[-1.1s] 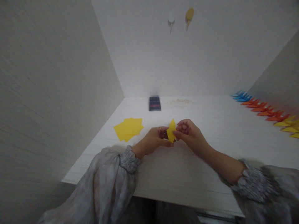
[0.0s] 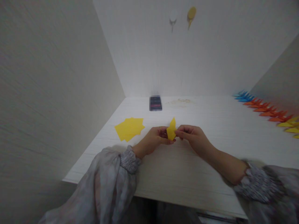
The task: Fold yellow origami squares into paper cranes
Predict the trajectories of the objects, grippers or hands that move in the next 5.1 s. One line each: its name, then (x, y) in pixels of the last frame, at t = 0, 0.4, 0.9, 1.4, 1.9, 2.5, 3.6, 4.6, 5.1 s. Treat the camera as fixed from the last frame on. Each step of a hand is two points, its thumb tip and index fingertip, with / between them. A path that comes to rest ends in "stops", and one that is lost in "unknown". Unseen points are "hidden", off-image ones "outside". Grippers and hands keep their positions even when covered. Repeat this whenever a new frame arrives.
left hand: (176, 143)/(177, 134) (176, 134)/(176, 134) (174, 135)/(169, 128) (173, 134)/(168, 129) (173, 135)/(169, 128) (172, 135)/(169, 130) (172, 132)/(167, 128) (171, 132)/(168, 129) (168, 129)/(171, 129)
right hand: (176, 132)/(178, 137) (173, 132)/(176, 136) (172, 133)/(176, 134) (173, 134)/(176, 129) (174, 134)/(175, 129) (173, 135)/(174, 128) (173, 133)/(174, 128) (176, 136)/(174, 135) (177, 134)/(175, 136)

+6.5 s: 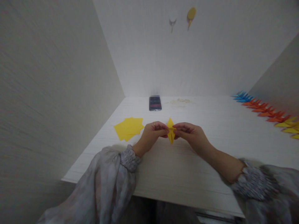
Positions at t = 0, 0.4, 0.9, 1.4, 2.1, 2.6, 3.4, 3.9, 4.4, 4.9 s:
left hand: (170, 131)/(168, 129) (170, 132)/(168, 130) (173, 133)/(169, 128) (176, 136)/(170, 127) (174, 135)/(170, 128) (176, 141)/(172, 129) (176, 144)/(172, 127) (172, 132)/(169, 129) stops

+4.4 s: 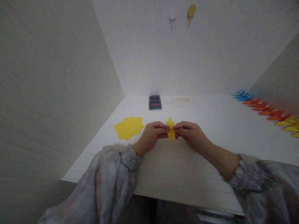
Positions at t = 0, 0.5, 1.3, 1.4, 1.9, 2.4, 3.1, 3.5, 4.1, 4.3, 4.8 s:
partly folded yellow origami paper: (171, 130) (171, 129) (169, 128) (169, 129) (171, 129) (171, 127) (172, 125) (171, 125) (170, 122) (170, 122) (171, 128)
left hand: (170, 130)/(168, 128) (171, 130)/(167, 127) (171, 129)/(162, 122) (171, 130)/(162, 121) (170, 127)/(160, 120) (170, 125)/(161, 120) (174, 129)/(169, 124) (170, 124)/(166, 122) (171, 124)/(169, 123) (169, 121)/(167, 124) (168, 126)/(161, 117)
right hand: (175, 130)/(175, 128) (176, 130)/(173, 130) (172, 129)/(178, 119) (171, 129)/(177, 119) (173, 127)/(179, 118) (176, 126)/(180, 118) (176, 123)/(176, 124) (175, 126)/(177, 119) (172, 130)/(173, 121) (174, 127)/(173, 119) (178, 126)/(174, 122)

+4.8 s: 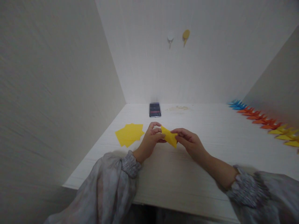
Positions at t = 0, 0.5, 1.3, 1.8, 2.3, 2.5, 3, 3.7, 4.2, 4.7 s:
left hand: (167, 135)/(160, 127) (172, 141)/(167, 134) (170, 136)/(165, 131) (170, 136)/(165, 131) (170, 136)/(163, 128) (171, 138)/(163, 129) (169, 134)/(163, 128) (168, 132)/(166, 130) (168, 133)/(164, 129) (167, 132)/(163, 125)
right hand: (176, 135)/(172, 132) (171, 140)/(173, 130) (175, 135)/(174, 130) (175, 135)/(174, 132) (173, 138)/(169, 135) (172, 138)/(169, 135) (174, 139)/(168, 138) (175, 140)/(168, 138) (174, 141)/(170, 141) (171, 138)/(170, 138)

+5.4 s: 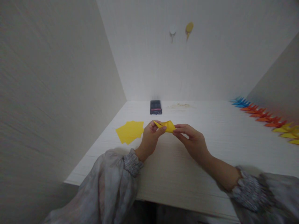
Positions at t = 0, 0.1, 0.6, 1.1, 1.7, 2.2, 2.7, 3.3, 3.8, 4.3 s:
right hand: (176, 133)/(173, 132) (176, 134)/(173, 134) (172, 134)/(175, 136) (173, 133)/(176, 134) (172, 134)/(177, 133) (176, 130)/(179, 129) (174, 129)/(174, 136) (172, 132)/(171, 137) (173, 133)/(172, 139) (170, 133)/(174, 141)

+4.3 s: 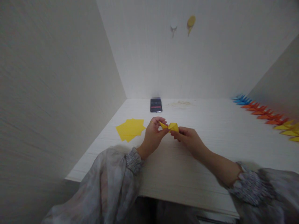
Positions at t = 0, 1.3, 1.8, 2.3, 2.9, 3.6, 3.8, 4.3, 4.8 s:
partly folded yellow origami paper: (171, 127) (175, 130) (173, 133) (171, 133) (171, 133) (171, 133) (170, 132) (170, 132) (171, 129)
left hand: (170, 129)/(164, 121) (172, 130)/(170, 125) (170, 128)/(171, 128) (161, 121)/(164, 128) (172, 133)/(170, 130) (172, 130)/(171, 128) (170, 130)/(170, 127) (170, 132)/(171, 127) (170, 127)/(168, 122)
right hand: (171, 131)/(175, 139) (171, 134)/(173, 136) (171, 136)/(172, 138) (170, 138)/(172, 139) (170, 136)/(172, 139) (176, 131)/(171, 127) (176, 133)/(169, 128) (177, 135)/(169, 132) (174, 133)/(173, 124)

